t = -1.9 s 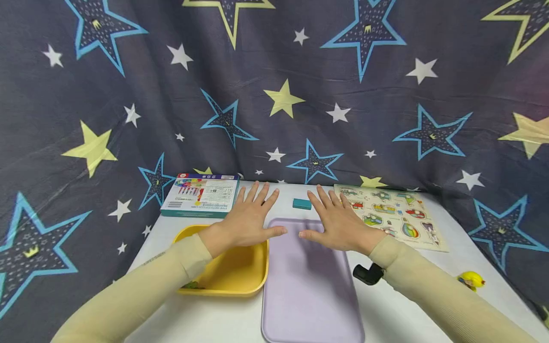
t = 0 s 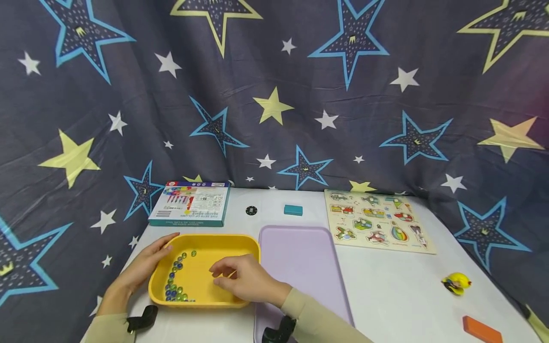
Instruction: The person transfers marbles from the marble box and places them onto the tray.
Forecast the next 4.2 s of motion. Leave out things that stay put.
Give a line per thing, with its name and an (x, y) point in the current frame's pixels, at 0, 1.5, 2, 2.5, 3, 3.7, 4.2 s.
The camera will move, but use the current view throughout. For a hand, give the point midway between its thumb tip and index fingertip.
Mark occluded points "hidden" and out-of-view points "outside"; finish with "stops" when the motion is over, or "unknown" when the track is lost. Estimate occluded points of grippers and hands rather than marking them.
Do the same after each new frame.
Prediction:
right hand: (220, 279) (201, 301) (213, 282) (269, 240) (282, 243) (277, 249) (271, 239)

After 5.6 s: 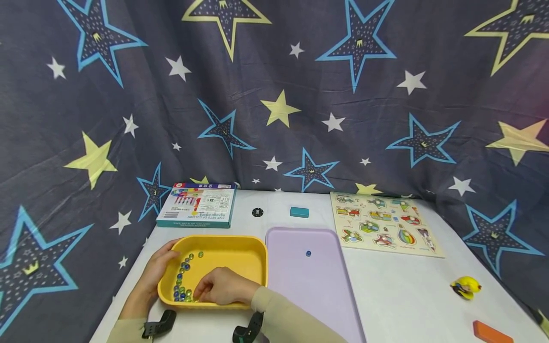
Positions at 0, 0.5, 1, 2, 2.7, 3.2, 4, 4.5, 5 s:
blue glass marble: hidden hidden hidden (274, 239) (285, 242) stops
right hand: (205, 302) (209, 302) (206, 292) (280, 242) (292, 245) (292, 247) (279, 238) (216, 271) (200, 292)

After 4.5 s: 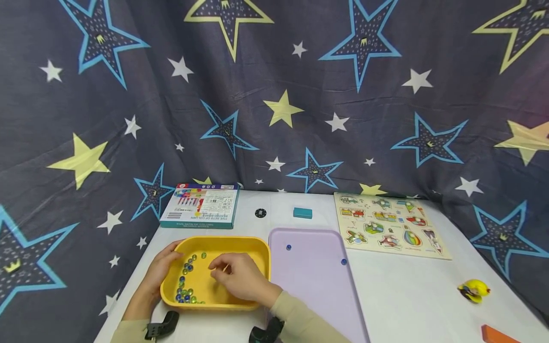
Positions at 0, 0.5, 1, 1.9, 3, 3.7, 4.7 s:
green glass marble: hidden hidden hidden hidden (256, 242) (304, 234) (301, 245)
right hand: (218, 273) (203, 294) (202, 302) (200, 304) (261, 245) (310, 238) (308, 248)

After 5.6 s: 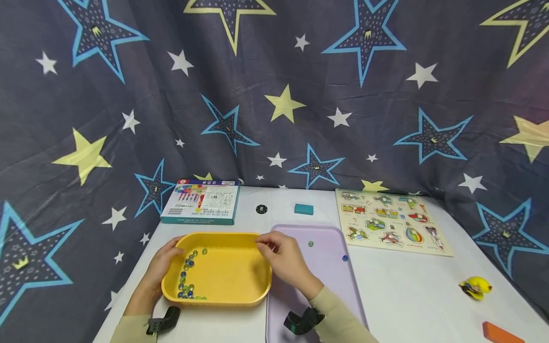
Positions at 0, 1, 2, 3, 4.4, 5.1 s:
right hand: (265, 245) (208, 298) (211, 303) (218, 283) (306, 254) (306, 255)

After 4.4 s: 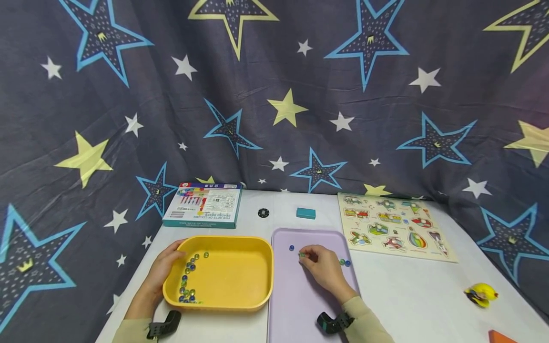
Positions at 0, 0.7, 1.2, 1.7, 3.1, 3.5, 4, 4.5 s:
green glass marble: (301, 254) (302, 256) (302, 256) (350, 280) stops
right hand: (308, 258) (308, 259) (306, 256) (258, 265) (212, 304) (210, 303) (211, 306) (214, 300)

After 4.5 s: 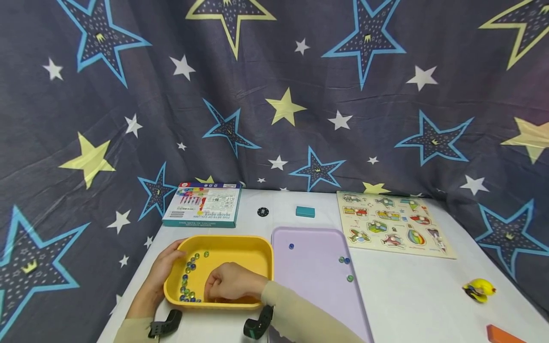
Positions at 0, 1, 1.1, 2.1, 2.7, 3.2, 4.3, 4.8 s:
green glass marble: hidden (277, 246) (283, 245) (301, 247) (299, 250) (299, 251) (326, 269) (326, 269)
right hand: (214, 298) (284, 250) (290, 249) (308, 249) (306, 254) (307, 254) (214, 286) (205, 300)

